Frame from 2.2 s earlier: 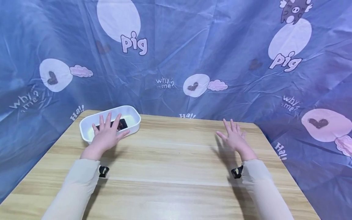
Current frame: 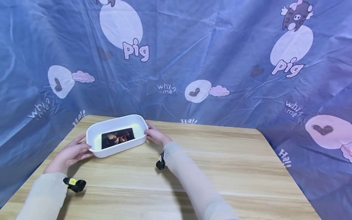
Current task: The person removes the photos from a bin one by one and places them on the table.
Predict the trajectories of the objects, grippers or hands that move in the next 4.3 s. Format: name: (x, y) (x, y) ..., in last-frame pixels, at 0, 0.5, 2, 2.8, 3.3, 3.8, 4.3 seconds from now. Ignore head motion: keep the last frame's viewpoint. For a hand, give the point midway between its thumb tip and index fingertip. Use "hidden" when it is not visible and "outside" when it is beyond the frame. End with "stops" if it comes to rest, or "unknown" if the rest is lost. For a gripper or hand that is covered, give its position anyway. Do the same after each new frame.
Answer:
white plastic bin: (117, 136) (139, 144) (169, 162) stops
dark golden-toned photo: (118, 138) (138, 146) (166, 164) (166, 163) (166, 162) (167, 161) (180, 140)
left hand: (89, 143) (112, 147) (140, 159) stops
right hand: (146, 128) (170, 139) (175, 150) (173, 163) (173, 160) (176, 153) (193, 137)

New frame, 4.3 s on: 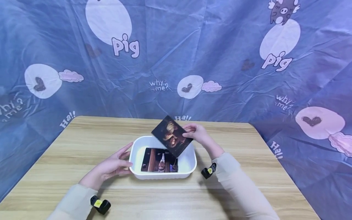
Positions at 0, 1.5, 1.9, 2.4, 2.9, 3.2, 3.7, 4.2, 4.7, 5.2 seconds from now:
dark golden-toned photo: (172, 136) (201, 133) stops
color photo of man in suit: (159, 161) (159, 161) (159, 161) (159, 161) (159, 161) (159, 159) (159, 157) (159, 157) (163, 145) (189, 127)
right hand: (186, 133) (216, 139) (212, 127) (173, 138) (167, 156) (167, 158) (168, 153) (170, 149) (178, 138) (205, 127)

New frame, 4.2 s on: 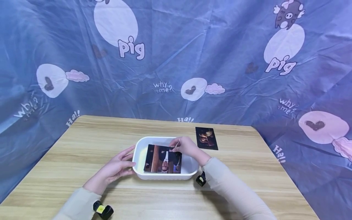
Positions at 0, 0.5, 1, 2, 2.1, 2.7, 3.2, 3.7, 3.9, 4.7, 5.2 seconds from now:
color photo of man in suit: (163, 159) (168, 147) (193, 129) (222, 138) stops
right hand: (173, 150) (182, 140) (208, 130) (235, 142) (235, 142) (238, 137) (217, 124) (178, 145) (173, 151) (173, 158) (171, 152)

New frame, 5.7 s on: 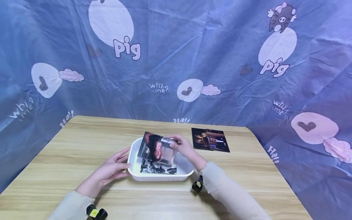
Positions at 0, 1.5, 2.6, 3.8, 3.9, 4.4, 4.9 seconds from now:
color close-up portrait photo: (158, 149) (233, 137) (229, 142) stops
black-and-white couple close-up photo: (158, 169) (158, 169) (158, 169) (158, 169) (158, 169) (158, 163) (160, 162)
right hand: (172, 142) (246, 143) (242, 128) (165, 156) stops

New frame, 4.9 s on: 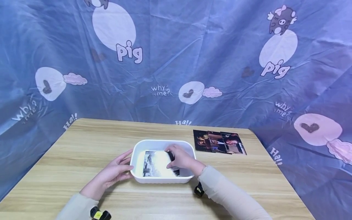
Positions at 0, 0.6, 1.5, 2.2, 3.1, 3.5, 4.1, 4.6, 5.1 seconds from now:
black-and-white couple close-up photo: (162, 164) (161, 163) (200, 127) (245, 138) (245, 144) stops
right hand: (168, 161) (169, 154) (216, 124) (259, 142) (261, 147) (256, 135) (204, 126) (171, 151) (169, 162)

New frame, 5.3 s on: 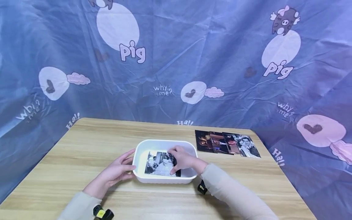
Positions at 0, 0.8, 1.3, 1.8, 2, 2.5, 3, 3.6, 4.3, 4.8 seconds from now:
black-and-white photo with white gown: (163, 164) (163, 164) (164, 161) (167, 157) (171, 154) (200, 136) (216, 153) (216, 162) stops
right hand: (171, 163) (172, 163) (172, 157) (180, 150) (185, 148) (214, 141) (232, 159) (230, 167) (221, 140) (181, 144)

